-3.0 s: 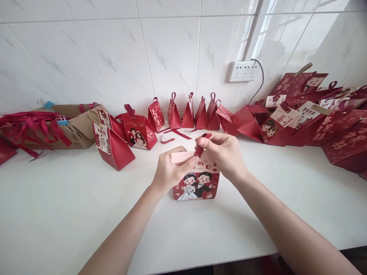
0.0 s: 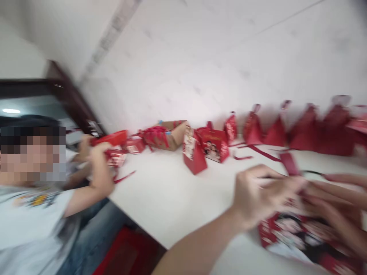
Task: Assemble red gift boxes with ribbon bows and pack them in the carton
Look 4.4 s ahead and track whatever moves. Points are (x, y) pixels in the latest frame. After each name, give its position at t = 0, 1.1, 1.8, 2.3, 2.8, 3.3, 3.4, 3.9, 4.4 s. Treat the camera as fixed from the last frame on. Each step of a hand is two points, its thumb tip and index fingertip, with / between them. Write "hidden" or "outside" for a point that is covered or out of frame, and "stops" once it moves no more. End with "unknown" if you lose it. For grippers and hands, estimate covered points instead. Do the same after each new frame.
red gift box with cartoon wedding couple, pink flap and loop handle: (304, 229) (313, 230) (313, 228) (313, 228) (312, 228) (312, 229) (313, 229) stops
left hand: (309, 179)/(292, 191) (303, 179)/(295, 191) (308, 187)/(298, 192) (299, 180)/(295, 190) (297, 180)/(300, 192) (298, 182)/(299, 193) (300, 182)/(301, 193) (303, 188)/(304, 192) (303, 186)/(301, 190)
right hand: (281, 187)/(272, 171) (314, 190)/(320, 177) (312, 186)/(319, 192) (315, 190)/(319, 191) (313, 191)/(311, 182) (313, 190)/(309, 181) (311, 190)/(309, 179) (311, 186)/(312, 192) (312, 186)/(314, 193)

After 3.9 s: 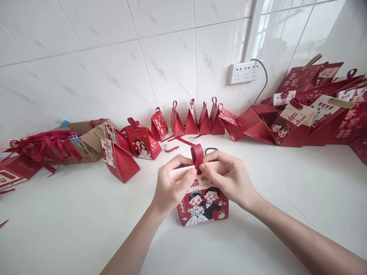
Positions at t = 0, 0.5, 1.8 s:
left hand: (195, 169)/(197, 171) (195, 167)/(196, 170) (201, 173)/(197, 179)

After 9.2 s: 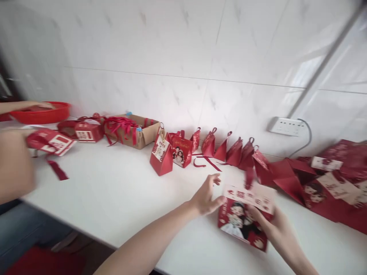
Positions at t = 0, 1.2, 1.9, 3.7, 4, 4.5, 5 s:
red gift box with cartoon wedding couple, pink flap and loop handle: (245, 217) (221, 205) (221, 204) (219, 199) stops
small red jujube snack packet: hidden hidden hidden (115, 137) (154, 155) (181, 176) (185, 182)
left hand: (226, 197)/(220, 175) (219, 172)/(217, 173) (227, 180)/(221, 181) (118, 132)/(117, 133) (153, 153)/(152, 152) (185, 183)/(182, 171) (189, 191)/(182, 179)
right hand: (247, 201)/(248, 197) (224, 194)/(215, 190) (226, 195)/(225, 191) (225, 188)/(224, 189) stops

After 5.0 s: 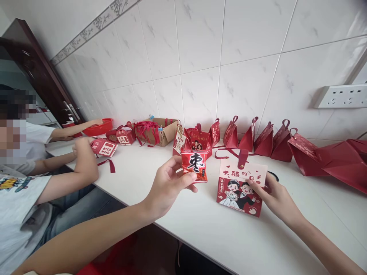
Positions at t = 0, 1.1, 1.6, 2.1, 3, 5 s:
red gift box with cartoon wedding couple, pink flap and loop handle: (241, 188) hidden hidden hidden (240, 189) (232, 187)
small red jujube snack packet: (194, 167) (197, 175) (199, 178) (192, 174) (129, 161) hidden
left hand: (197, 173)/(192, 164) (200, 183)/(194, 172) (201, 185)/(195, 176) (190, 176)/(187, 171) (127, 159)/(122, 157) (202, 151)/(207, 156)

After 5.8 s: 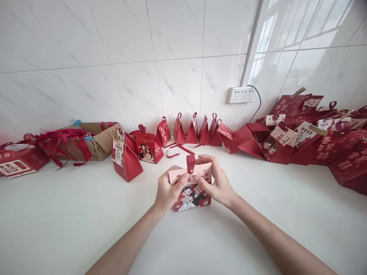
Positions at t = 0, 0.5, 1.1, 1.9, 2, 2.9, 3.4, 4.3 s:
red gift box with cartoon wedding couple, pink flap and loop handle: (192, 189) (190, 190) (187, 198) (188, 199) (188, 200) (192, 201) (193, 201) (195, 203)
left hand: (187, 174)/(186, 178) (194, 204)/(199, 178) (187, 176)/(187, 178) (187, 173)/(186, 182) (187, 173)/(186, 182) (190, 176)/(191, 181) (189, 173)/(190, 177) (190, 178)/(191, 174)
right hand: (194, 175)/(197, 161) (199, 189)/(188, 178) (194, 178)/(195, 172) (196, 178)/(190, 179) (196, 178)/(191, 180) (195, 177)/(199, 176) (194, 177)/(198, 177) (196, 177)/(202, 179)

